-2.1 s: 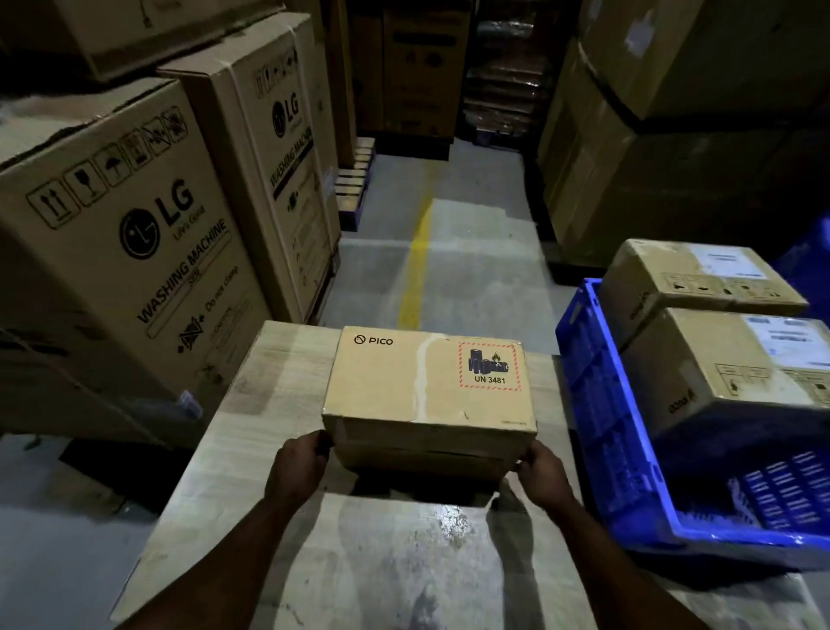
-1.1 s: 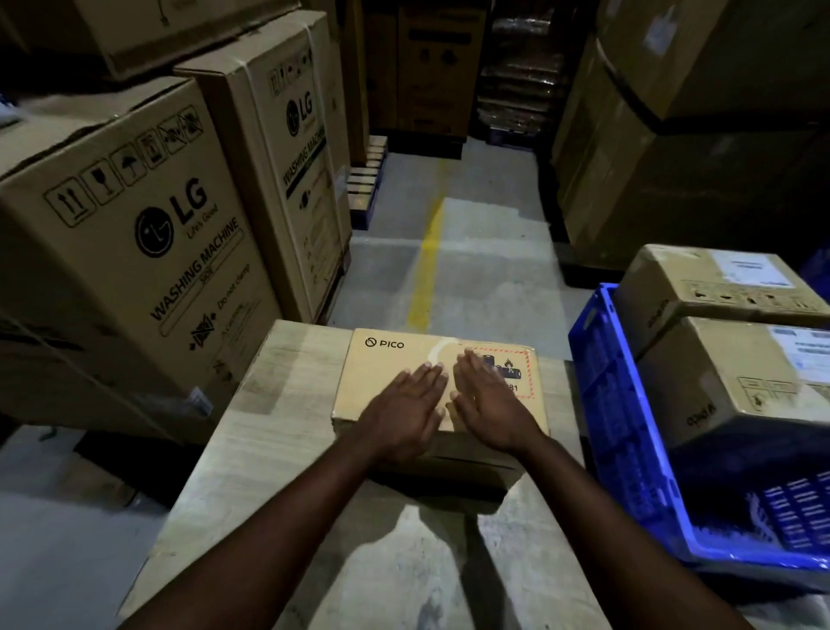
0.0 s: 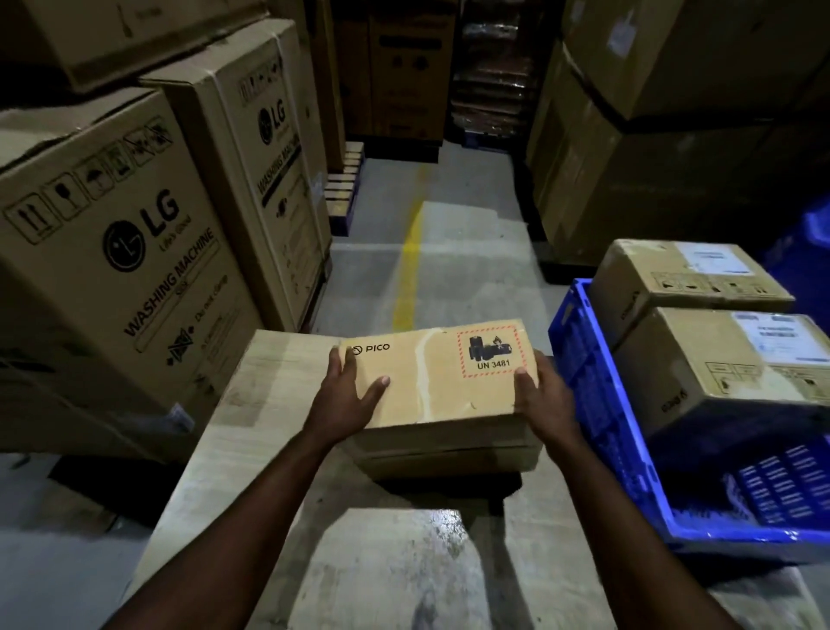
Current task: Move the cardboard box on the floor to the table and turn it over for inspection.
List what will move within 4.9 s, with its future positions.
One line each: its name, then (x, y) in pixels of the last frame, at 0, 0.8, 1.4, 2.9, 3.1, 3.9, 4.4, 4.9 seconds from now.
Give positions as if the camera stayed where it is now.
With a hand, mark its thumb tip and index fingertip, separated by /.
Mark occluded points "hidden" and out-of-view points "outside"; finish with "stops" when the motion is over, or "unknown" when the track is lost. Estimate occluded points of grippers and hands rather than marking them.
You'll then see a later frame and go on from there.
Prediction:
brown PICO cardboard box: (441, 396) (430, 375) (434, 391) (431, 387) (430, 387) (431, 394) (452, 391) (443, 405)
left hand: (387, 377)/(348, 345) (429, 336)/(394, 281) (400, 371)/(362, 321) (411, 341)/(395, 303) (402, 340)/(385, 300) (386, 362)/(370, 325) (382, 369)/(377, 356) (426, 341)/(395, 314)
right hand: (520, 370)/(518, 354) (480, 348)/(489, 326) (499, 360)/(514, 345) (448, 344)/(463, 310) (457, 341)/(474, 308) (497, 370)/(490, 363) (488, 321)/(508, 306) (431, 340)/(451, 314)

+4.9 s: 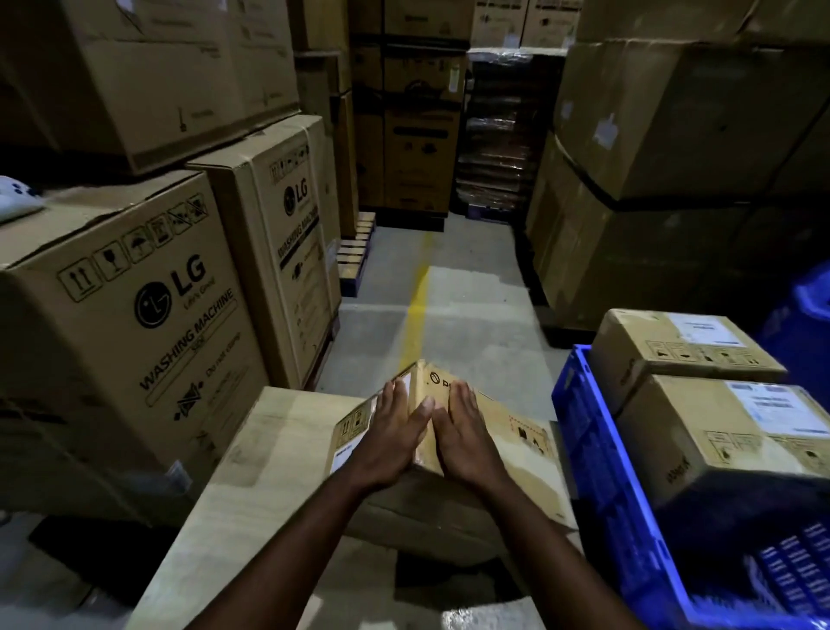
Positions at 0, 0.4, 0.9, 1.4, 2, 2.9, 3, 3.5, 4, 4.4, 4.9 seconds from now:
brown PICO cardboard box: (447, 468) (434, 467) (428, 472) (428, 467) (428, 463) (428, 466) (430, 466) (444, 442) (428, 439) (395, 443) (359, 457)
left hand: (432, 402)/(402, 375) (374, 418)/(371, 389) (369, 435)/(345, 422) (403, 447)/(386, 405) (417, 447)/(406, 407) (355, 442)/(333, 416) (357, 440)/(346, 418) (363, 449)/(357, 445) (411, 372)/(401, 360) (383, 407)/(385, 369) (333, 431)/(327, 393)
right hand: (437, 401)/(456, 377) (523, 452)/(541, 460) (506, 441)/(512, 441) (446, 442)/(462, 407) (430, 439)/(439, 407) (516, 447)/(522, 448) (517, 446)/(510, 451) (504, 398)/(503, 377) (432, 404)/(441, 380) (425, 415)/(444, 386) (376, 420)/(395, 386)

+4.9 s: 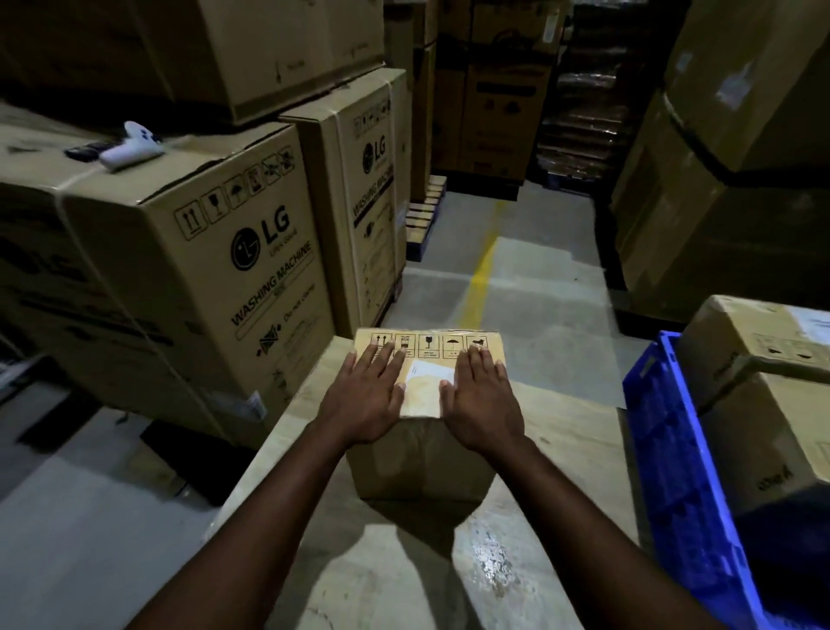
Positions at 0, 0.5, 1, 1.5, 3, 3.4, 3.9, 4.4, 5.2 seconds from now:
brown PICO cardboard box: (425, 409) (426, 411) (426, 407) (474, 401) (499, 406) (496, 435) (495, 446) (498, 447) (495, 440)
left hand: (405, 381)/(400, 345) (399, 375)/(391, 339) (373, 363)/(372, 359) (409, 361)/(420, 371) (427, 406)/(419, 364) (420, 451)/(405, 440) (426, 446)/(397, 426) (507, 405)/(495, 367) (438, 417)/(414, 389)
right hand: (445, 377)/(465, 347) (443, 375)/(458, 343) (491, 362)/(516, 351) (537, 348)/(526, 351) (563, 430)/(594, 419) (551, 514)/(588, 503) (551, 547)/(585, 540) (490, 514)/(494, 513) (583, 457)/(573, 460)

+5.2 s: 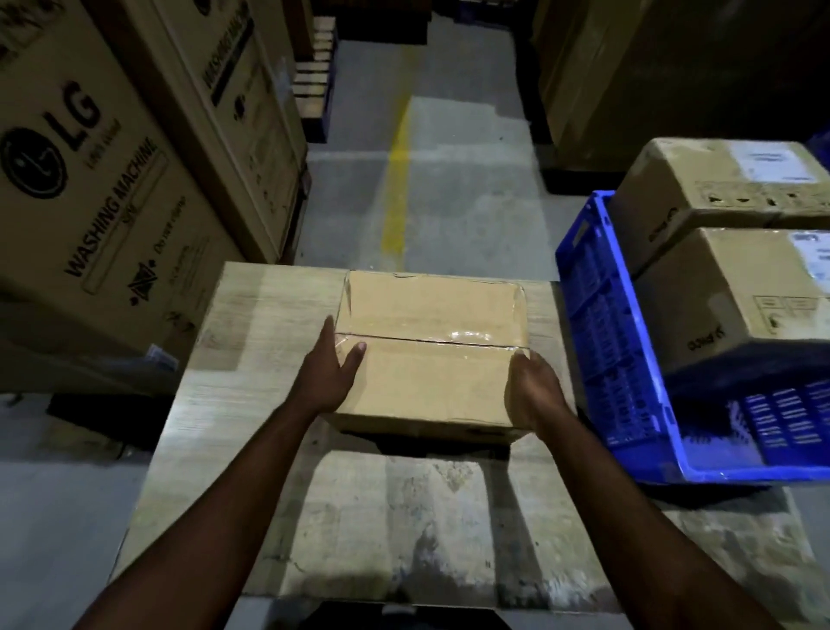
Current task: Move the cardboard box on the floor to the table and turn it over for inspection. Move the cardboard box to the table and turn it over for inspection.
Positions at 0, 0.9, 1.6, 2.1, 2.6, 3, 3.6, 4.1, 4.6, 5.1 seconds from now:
brown PICO cardboard box: (431, 353) (502, 306) (505, 308) (511, 305) (514, 314) (513, 311) (526, 311) (521, 334) stops
left hand: (363, 343)/(331, 315) (440, 288)/(426, 274) (455, 286)/(438, 268) (455, 288)/(438, 269) (456, 298)/(438, 275) (457, 296)/(437, 276) (473, 321)/(436, 285) (372, 493)/(330, 452) outside outside
right hand: (523, 351)/(513, 354) (576, 290)/(598, 278) (567, 303)/(589, 283) (550, 302)/(568, 275) (551, 314)/(567, 287) (554, 309)/(570, 281) (563, 317)/(579, 284) (481, 474)/(495, 421) outside outside

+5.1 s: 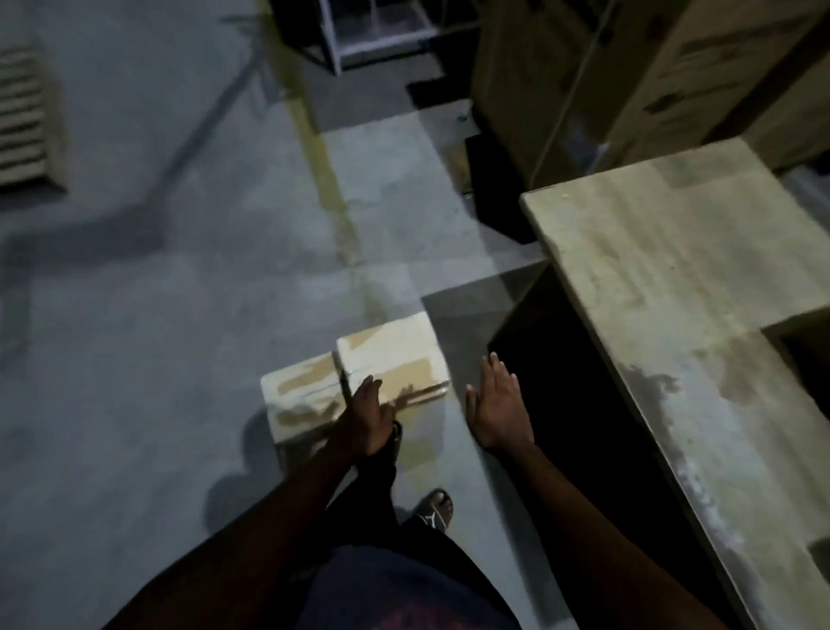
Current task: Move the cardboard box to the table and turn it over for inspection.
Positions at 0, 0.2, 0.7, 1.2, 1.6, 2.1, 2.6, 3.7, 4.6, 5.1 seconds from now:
PICO cardboard box with pale patches: (393, 361) (393, 361) (393, 361) (391, 356) (391, 335) (438, 289) (648, 342) (778, 370) stops
left hand: (394, 400)/(375, 389) (369, 405)/(353, 396) (360, 386)/(351, 384) (364, 375)/(346, 371) (361, 348)/(340, 346) (379, 281)/(358, 266) (587, 301)/(570, 256) (718, 325)/(739, 287) (774, 325)/(803, 295) (793, 312)/(825, 284)
right hand: (471, 384)/(487, 361) (437, 375)/(455, 358) (420, 359)/(436, 353) (426, 355)/(436, 349) (433, 340)/(440, 329) (526, 314)/(526, 305) (739, 421)/(760, 399) (827, 467)/outside outside outside

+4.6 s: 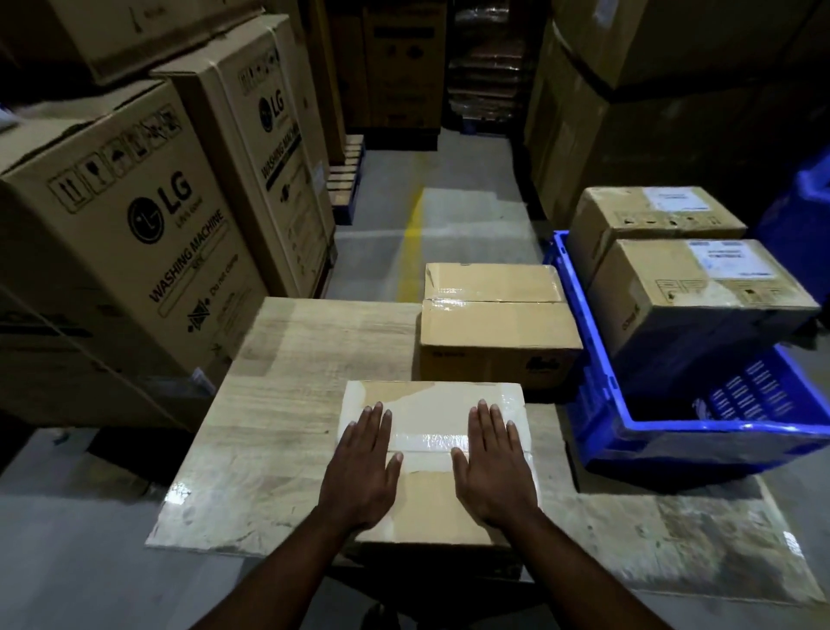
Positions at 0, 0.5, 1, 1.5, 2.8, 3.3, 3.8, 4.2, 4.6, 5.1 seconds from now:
PICO cardboard box with pale patches: (432, 468) (429, 464) (431, 468) (438, 444) (438, 387) (430, 387) (436, 387) (435, 394) (440, 412) (449, 472)
left hand: (395, 451)/(384, 410) (393, 426)/(383, 387) (367, 408)/(352, 409) (350, 375)/(347, 385) (397, 374)/(386, 337) (378, 360)/(342, 325) (407, 357)/(384, 320) (374, 352)/(339, 331) (330, 351)/(328, 372) (336, 424)/(340, 438)
right hand: (456, 447)/(477, 406) (445, 424)/(472, 386) (496, 412)/(524, 412) (513, 401)/(538, 400) (453, 375)/(466, 339) (477, 359)/(501, 329) (452, 358)/(469, 325) (491, 354)/(525, 337) (528, 343)/(530, 364) (546, 415)/(534, 426)

